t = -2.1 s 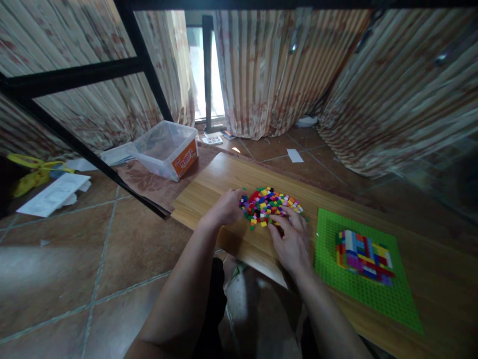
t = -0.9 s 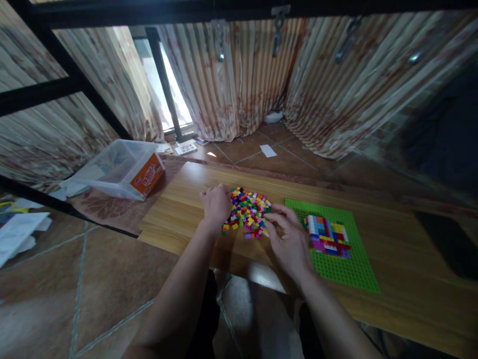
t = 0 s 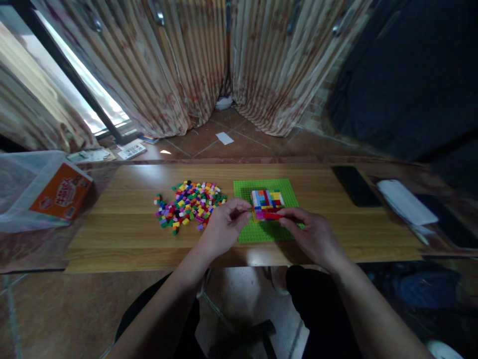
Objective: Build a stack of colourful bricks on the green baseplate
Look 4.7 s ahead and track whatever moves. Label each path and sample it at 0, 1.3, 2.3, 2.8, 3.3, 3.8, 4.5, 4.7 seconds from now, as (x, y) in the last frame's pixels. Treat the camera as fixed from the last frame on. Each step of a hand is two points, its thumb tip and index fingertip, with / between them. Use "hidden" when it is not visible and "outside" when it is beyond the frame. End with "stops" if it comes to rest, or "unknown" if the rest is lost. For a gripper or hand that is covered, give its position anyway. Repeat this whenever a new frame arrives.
small purple brick: (200, 227) (200, 227) (200, 227) (200, 227) (200, 227) (197, 228) (302, 213) (289, 214)
left hand: (250, 215)/(251, 214) (263, 217)/(268, 216) (267, 219)/(267, 221) (237, 197)/(238, 185) (169, 180)/(164, 173) (165, 183)/(162, 179) (242, 206)/(246, 205) (247, 210)/(252, 209)
right hand: (279, 219)/(274, 217) (281, 215)/(276, 215) (281, 218)/(276, 214) (299, 194)/(297, 191) (222, 227)/(215, 228) (196, 229)/(194, 232) (302, 209)/(301, 211) (289, 213)/(289, 216)

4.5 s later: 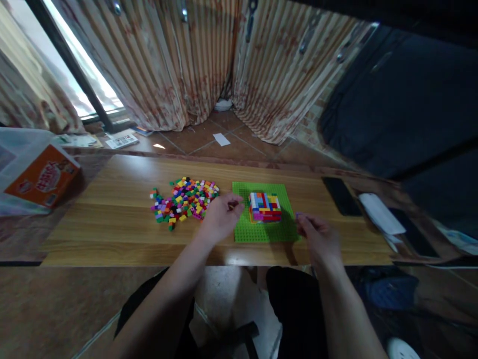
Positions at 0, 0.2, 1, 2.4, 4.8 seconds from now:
small purple brick: (297, 216) (285, 217) (281, 216) (277, 214) hidden
left hand: (242, 206)/(246, 205) (247, 210)/(251, 210) (244, 211)/(249, 215) (255, 211)/(257, 210) (239, 191)/(248, 184)
right hand: (298, 212)/(296, 215) (286, 215)/(284, 218) (281, 214)/(282, 217) (288, 209)/(285, 216) unknown

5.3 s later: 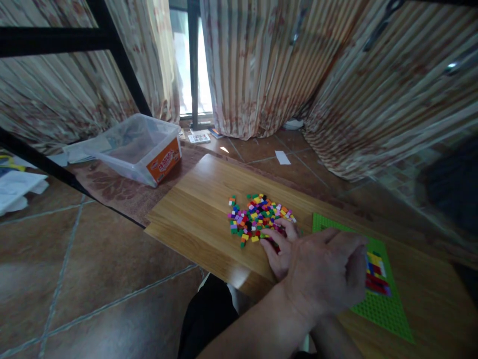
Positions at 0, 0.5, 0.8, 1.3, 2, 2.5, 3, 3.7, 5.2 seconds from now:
small yellow brick: hidden hidden hidden (414, 261) (379, 272) (371, 272) (370, 270) (365, 267) hidden
left hand: (361, 251)/(373, 250) (330, 227)/(338, 219) (330, 234)/(341, 238) (308, 233)/(310, 240) (321, 235)/(321, 235) (337, 255)/(341, 256) (339, 257)/(343, 260) (342, 258)/(345, 261) (442, 310)/(453, 307)

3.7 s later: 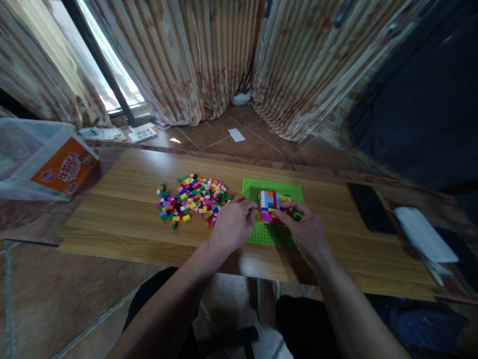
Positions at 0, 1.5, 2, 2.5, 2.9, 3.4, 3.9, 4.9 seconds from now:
small yellow brick: hidden hidden hidden hidden (282, 202) (285, 212) (280, 214) (276, 221)
left hand: (254, 211)/(259, 212) (272, 224)/(287, 218) (260, 213)/(270, 209) (226, 193)/(234, 184) (244, 196)/(251, 192) (255, 196)/(262, 194) (254, 197)/(262, 195) (255, 200)/(263, 199)
right hand: (276, 210)/(279, 208) (191, 223)/(189, 217) (190, 223)/(185, 223) (219, 209)/(211, 207) (285, 204)/(279, 201) (284, 214)/(280, 218) (283, 213)/(279, 213) (278, 209)/(288, 198)

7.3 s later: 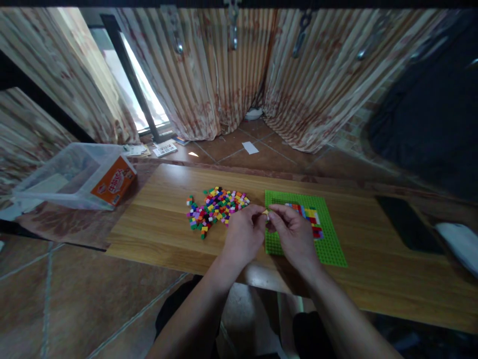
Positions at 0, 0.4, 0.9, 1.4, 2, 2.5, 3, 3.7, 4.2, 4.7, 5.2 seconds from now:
small yellow brick: (265, 212) (267, 210) (268, 211) (272, 211) (270, 212) (259, 209) (267, 210) (267, 211) (268, 211) (269, 212) (278, 215)
small white brick: hidden (273, 212) (273, 211) (276, 211) (275, 211) (324, 218) (315, 228) (319, 223) (317, 224) (316, 225) hidden
small white brick: hidden (270, 211) hidden hidden hidden (264, 211) (272, 212) (272, 212) (272, 212) (274, 212) (283, 217)
left hand: (264, 217)/(272, 219) (270, 214)/(269, 216) (273, 215)/(277, 218) (276, 215)/(278, 218) (272, 215)/(273, 219) (261, 211)/(261, 219) (269, 213)/(269, 220) (269, 213)/(270, 221) (269, 213)/(270, 222) (271, 214)/(272, 221) (283, 220)/(282, 222)
right hand: (268, 213)/(265, 209) (275, 209)/(266, 208) (276, 212)/(267, 208) (280, 213)/(271, 211) (281, 212)/(270, 210) (327, 219)/(319, 219) (317, 228)/(312, 232) (320, 225)/(315, 221) (316, 227)/(316, 222) (312, 227)/(315, 224) (322, 214)/(316, 215)

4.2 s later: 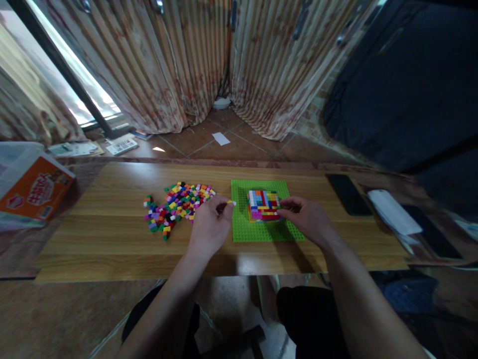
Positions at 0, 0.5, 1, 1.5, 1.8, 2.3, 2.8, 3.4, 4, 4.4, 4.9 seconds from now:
small yellow brick: (230, 202) (231, 203) (240, 205) (248, 205) (250, 206) (236, 206) (230, 214) (228, 217) hidden hidden hidden
small white brick: (235, 202) (236, 203) (245, 206) (252, 206) (253, 207) (285, 193) (280, 211) stops
left hand: (232, 204)/(234, 212) (233, 205)/(235, 212) (245, 209)/(245, 211) (252, 209)/(255, 211) (249, 211)/(254, 215) (239, 209)/(240, 218) (225, 216)/(226, 218) (224, 218)/(226, 218) (231, 214)/(230, 217) stops
right hand: (278, 211)/(278, 206) (274, 211)/(278, 208) (279, 198)/(276, 199) (255, 207)/(249, 209) (257, 208)/(251, 212) (286, 195)/(282, 197) (282, 211)/(278, 214) (281, 211)/(277, 217) (280, 212)/(275, 217) (282, 210)/(277, 212) (280, 210)/(280, 214)

